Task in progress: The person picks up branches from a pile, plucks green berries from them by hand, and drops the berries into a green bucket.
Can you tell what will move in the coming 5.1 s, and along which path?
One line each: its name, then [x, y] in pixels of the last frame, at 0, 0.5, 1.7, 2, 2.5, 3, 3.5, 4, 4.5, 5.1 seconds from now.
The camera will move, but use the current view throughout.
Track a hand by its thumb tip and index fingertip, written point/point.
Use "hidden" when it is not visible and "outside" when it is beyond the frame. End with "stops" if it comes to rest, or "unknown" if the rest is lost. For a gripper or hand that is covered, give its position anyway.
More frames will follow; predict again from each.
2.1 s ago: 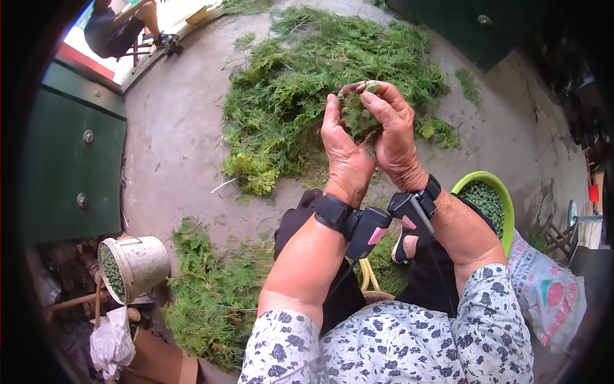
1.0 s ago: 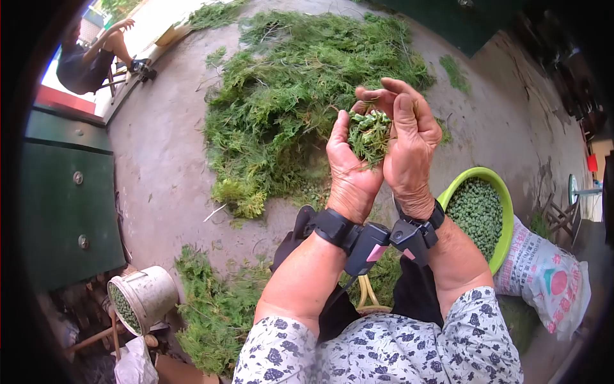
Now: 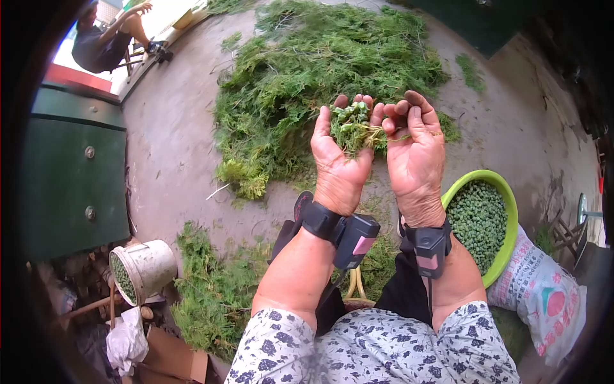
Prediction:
handful of green berries: [351, 123] [328, 129] [313, 127] [309, 129] [290, 126] [337, 140] [355, 146] [357, 146] [344, 141] [367, 153]
leafy cypress twig: [366, 138] [336, 146] [343, 133] [338, 131] hidden hidden hidden hidden hidden hidden
left hand: [324, 107]/[342, 100] [300, 115]/[317, 107] [285, 111]/[300, 102] [281, 113]/[297, 105] [264, 112]/[277, 102] [310, 118]/[331, 111] [335, 119]/[357, 115] [334, 120]/[354, 115] [319, 115]/[339, 110] [347, 124]/[367, 122]
right hand: [418, 107]/[407, 95] [331, 165]/[355, 132] [326, 140]/[335, 113] [344, 130]/[339, 115] [353, 257]/[344, 248] [375, 149]/[373, 134] [376, 155]/[371, 140] [380, 143]/[380, 134] [383, 208]/[380, 197] [402, 128]/[398, 124]

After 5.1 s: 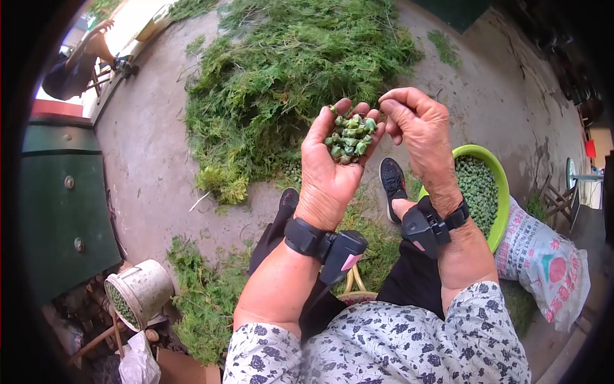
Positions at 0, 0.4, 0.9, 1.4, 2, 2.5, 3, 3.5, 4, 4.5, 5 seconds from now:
handful of green berries: [350, 137] [324, 125] [334, 124] [323, 120] [345, 128] [348, 131] [357, 132] [375, 134] [375, 138] [382, 139] [376, 145]
left hand: [323, 109]/[346, 103] [294, 104]/[313, 95] [305, 105]/[325, 93] [293, 103]/[308, 90] [309, 101]/[339, 90] [308, 103]/[336, 94] [318, 100]/[359, 96] [349, 116]/[375, 82] [309, 104]/[342, 68] [336, 96]/[340, 98] [361, 117]/[361, 119]
right hand: [385, 103]/[381, 100] [370, 199]/[363, 189] [346, 156]/[348, 141] [357, 179]/[356, 178] [383, 105]/[367, 105] [382, 102]/[364, 107] [389, 104]/[360, 104] [391, 97]/[372, 103] [389, 99]/[364, 105] [397, 98]/[372, 105] [385, 101]/[362, 110]

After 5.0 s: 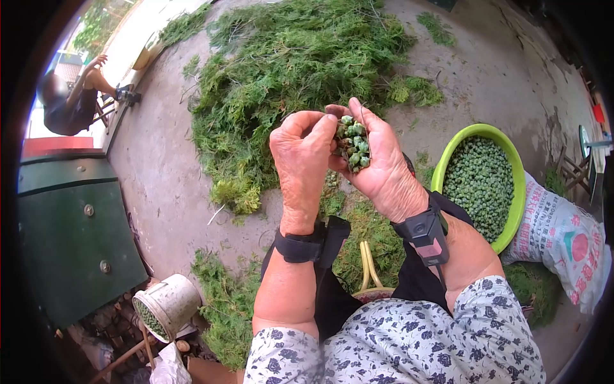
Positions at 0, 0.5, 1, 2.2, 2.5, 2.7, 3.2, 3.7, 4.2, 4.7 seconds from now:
handful of green berries: [353, 143] [363, 134] [363, 139] [379, 119] [371, 128] [358, 149] [401, 120] hidden hidden hidden
left hand: [332, 119]/[333, 120] [339, 139]/[341, 122] [343, 136]/[345, 130] [374, 148]/[374, 151] [316, 118]/[325, 113] [346, 123]/[339, 106] [292, 109]/[300, 103] [302, 108]/[309, 104] [254, 120]/[258, 118] [205, 176]/[210, 162]
right hand: [355, 99]/[333, 111] [370, 89]/[345, 103] [361, 95]/[341, 109] [391, 80]/[368, 90] [371, 86]/[352, 102] [350, 105]/[337, 118] [401, 77]/[385, 92] [509, 138]/[516, 144] [490, 105]/[491, 104] [347, 169]/[347, 167]

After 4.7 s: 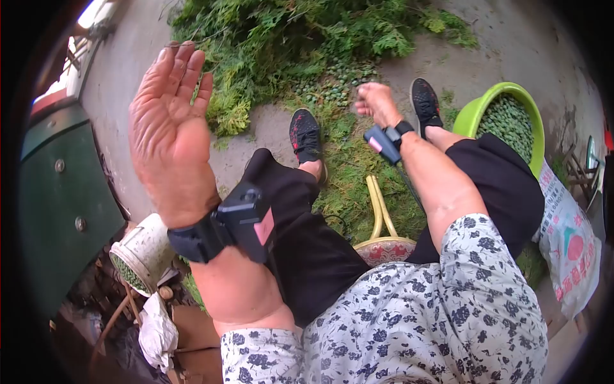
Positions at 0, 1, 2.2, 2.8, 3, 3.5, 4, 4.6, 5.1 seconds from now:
small cypress sprig with berries: hidden hidden [264, 58] [260, 74] [266, 91] [285, 114] hidden hidden hidden
left hand: [159, 72]/[172, 53] [143, 96]/[161, 70] [253, 68]/[256, 63] [253, 84]/[252, 75] [256, 99]/[255, 92] [267, 122]/[269, 110] [341, 197]/[358, 186] [250, 131]/[246, 110] [218, 156]/[214, 129]
right hand: [357, 90]/[355, 88] [342, 147]/[338, 142] [277, 69]/[277, 47] [297, 46]/[286, 33] [272, 94]/[259, 78] [333, 63]/[327, 57] [447, 27]/[434, 31] [396, 62]/[394, 52] [307, 118]/[303, 109]

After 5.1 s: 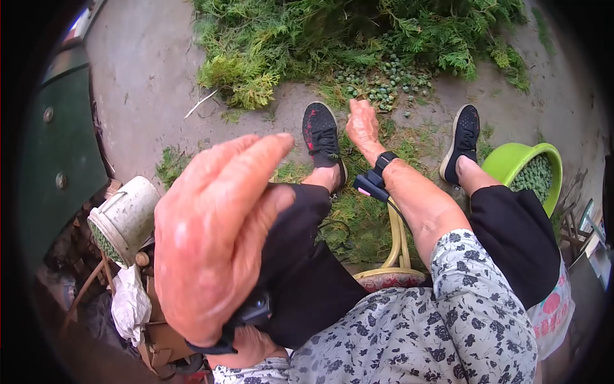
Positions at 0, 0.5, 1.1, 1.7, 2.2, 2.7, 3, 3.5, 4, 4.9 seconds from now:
left hand: [278, 192]/[278, 141] [310, 220]/[297, 154] [327, 227]/[310, 162] [340, 231]/[316, 166] [373, 262]/[402, 206] [318, 219]/[328, 162] [313, 223]/[312, 155] [311, 224]/[311, 164] [309, 234]/[312, 178] [311, 232]/[325, 180]
right hand: [350, 115]/[348, 104] [350, 120]/[350, 113] [344, 121]/[341, 113] [339, 118]/[335, 112] [544, 141]/[550, 140] [408, 105]/[404, 97] [385, 104]/[375, 95] [358, 133]/[350, 127] [343, 126]/[332, 118] [392, 77]/[386, 75]

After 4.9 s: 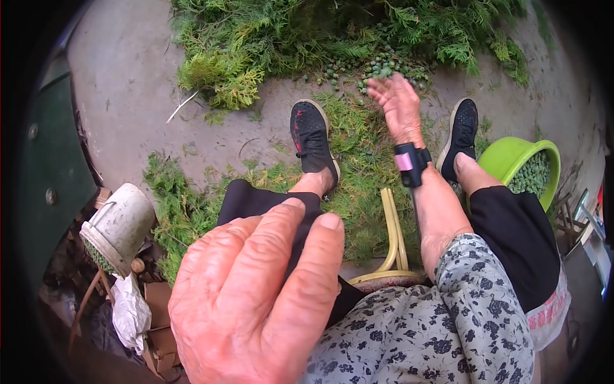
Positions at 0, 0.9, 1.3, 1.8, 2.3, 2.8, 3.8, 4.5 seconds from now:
handful of green berries with leaf bits: [384, 72] [384, 72] [384, 72] [384, 72] [384, 72] [384, 72] [376, 60] [410, 53]
left hand: [311, 275]/[326, 225] [311, 264]/[346, 231] [336, 281]/[309, 207] [314, 261]/[312, 183] [286, 271]/[256, 198] [371, 282]/[344, 205] [389, 203]/[386, 139] [420, 202]/[418, 98]
right hand: [394, 74]/[386, 71] [370, 83]/[366, 81] [348, 112]/[346, 96] [370, 130]/[358, 115] [373, 151]/[361, 140] [376, 136]/[373, 128] [363, 79]/[369, 52] [418, 29]/[412, 28]

